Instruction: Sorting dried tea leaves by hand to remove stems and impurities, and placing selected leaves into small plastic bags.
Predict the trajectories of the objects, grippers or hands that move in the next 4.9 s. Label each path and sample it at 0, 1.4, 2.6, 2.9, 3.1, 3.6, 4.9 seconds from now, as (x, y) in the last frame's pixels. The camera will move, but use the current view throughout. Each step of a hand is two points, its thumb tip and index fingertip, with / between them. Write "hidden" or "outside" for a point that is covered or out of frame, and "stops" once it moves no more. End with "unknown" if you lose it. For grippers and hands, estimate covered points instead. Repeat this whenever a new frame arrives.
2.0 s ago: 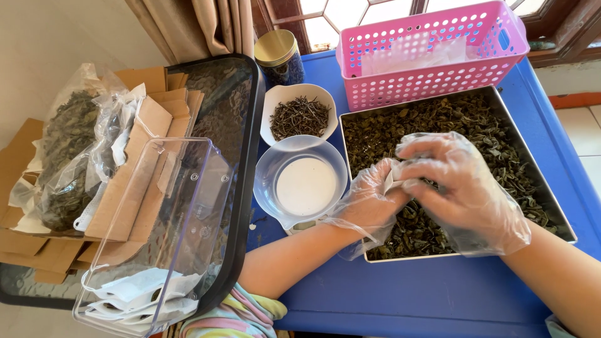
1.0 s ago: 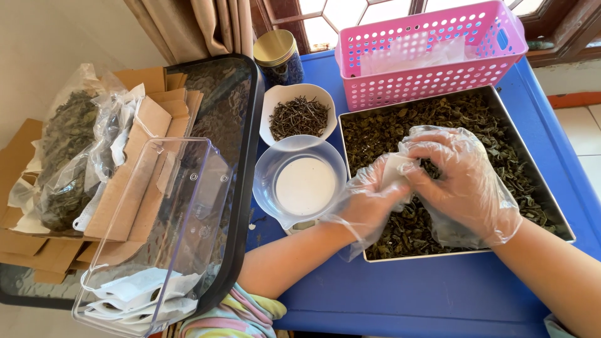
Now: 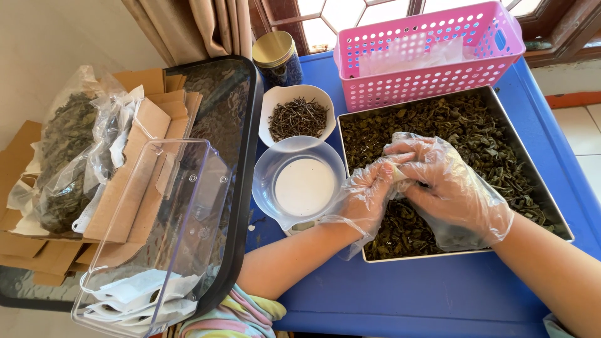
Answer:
left hand: (389, 165)/(414, 158) (407, 182)/(396, 184) (419, 183)/(420, 174) (419, 185)/(404, 194) (422, 184)/(416, 186) (415, 190)/(417, 180) (418, 185)/(412, 188)
right hand: (395, 181)/(382, 177) (407, 201)/(399, 195) (414, 176)/(402, 167) (421, 168)/(414, 168) (426, 176)/(411, 175) (400, 195)/(388, 187) (429, 153)/(430, 145)

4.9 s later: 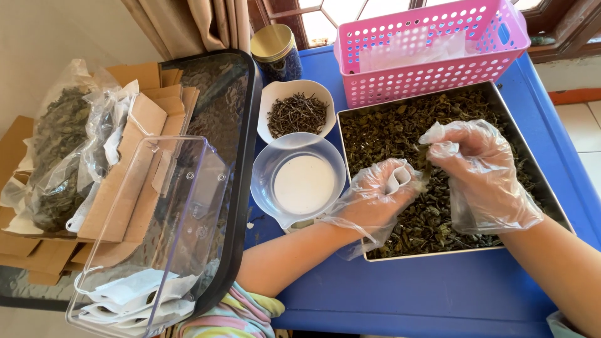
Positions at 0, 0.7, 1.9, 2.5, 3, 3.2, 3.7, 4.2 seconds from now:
small white drawstring tea bag: (398, 179) (396, 182) (397, 188) (401, 182) (396, 188) (395, 188) (400, 172) (401, 157)
left hand: (421, 181)/(414, 184) (423, 184)/(413, 186) (421, 194)/(441, 169) (425, 187)/(426, 181) (425, 192)/(432, 162) (422, 191)/(433, 164) (404, 176)/(409, 166) (387, 162)/(406, 154)
right hand: (433, 149)/(434, 141) (413, 169)/(406, 169) (403, 185)/(390, 183) (427, 161)/(423, 152) (405, 179)/(403, 178) (407, 185)/(397, 184) (403, 173)/(400, 164) (423, 148)/(421, 149)

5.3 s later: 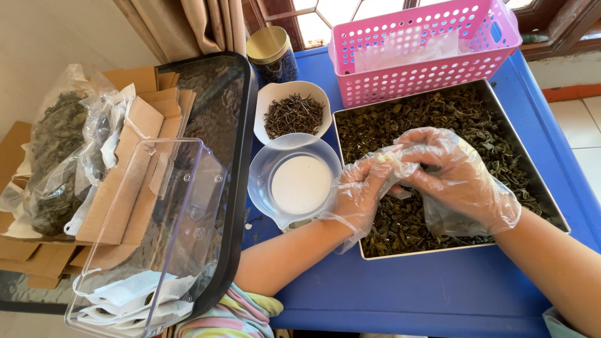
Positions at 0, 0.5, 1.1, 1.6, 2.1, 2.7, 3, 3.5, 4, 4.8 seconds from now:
left hand: (388, 163)/(405, 155) (391, 160)/(400, 149) (395, 160)/(407, 156) (398, 158)/(408, 151) (386, 162)/(397, 141) (385, 164)/(381, 151) (386, 163)/(392, 169) (399, 171)/(388, 159) (400, 171)/(395, 160) (403, 173)/(399, 159)
right hand: (401, 172)/(391, 163) (386, 178)/(389, 187) (386, 181)/(380, 180) (380, 177)/(372, 169) (397, 171)/(390, 172) (389, 224)/(389, 206) (393, 201)/(399, 202) (427, 139)/(428, 123) (425, 144)/(431, 130) (426, 139)/(429, 134)

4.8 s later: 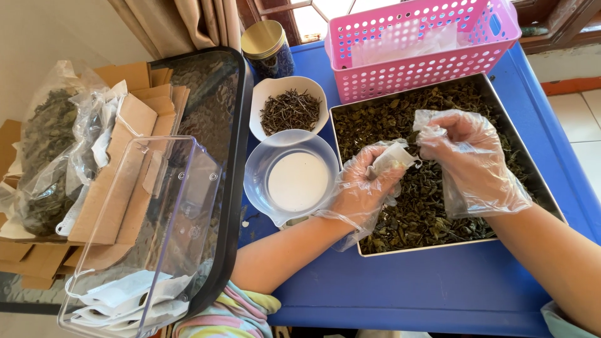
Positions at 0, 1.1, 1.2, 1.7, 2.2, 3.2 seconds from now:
small white drawstring tea bag: (393, 161) (385, 158) (385, 158) (387, 156) (387, 160) (407, 147)
left hand: (401, 169)/(397, 154) (373, 157)/(398, 159) (371, 156)/(396, 158) (376, 149)/(395, 161) (392, 160)/(394, 155) (438, 255)/(435, 223)
right hand: (423, 134)/(427, 128) (402, 166)/(394, 157) (405, 166)/(397, 153) (395, 166)/(396, 155) (400, 160)/(398, 156) (426, 135)/(439, 126)

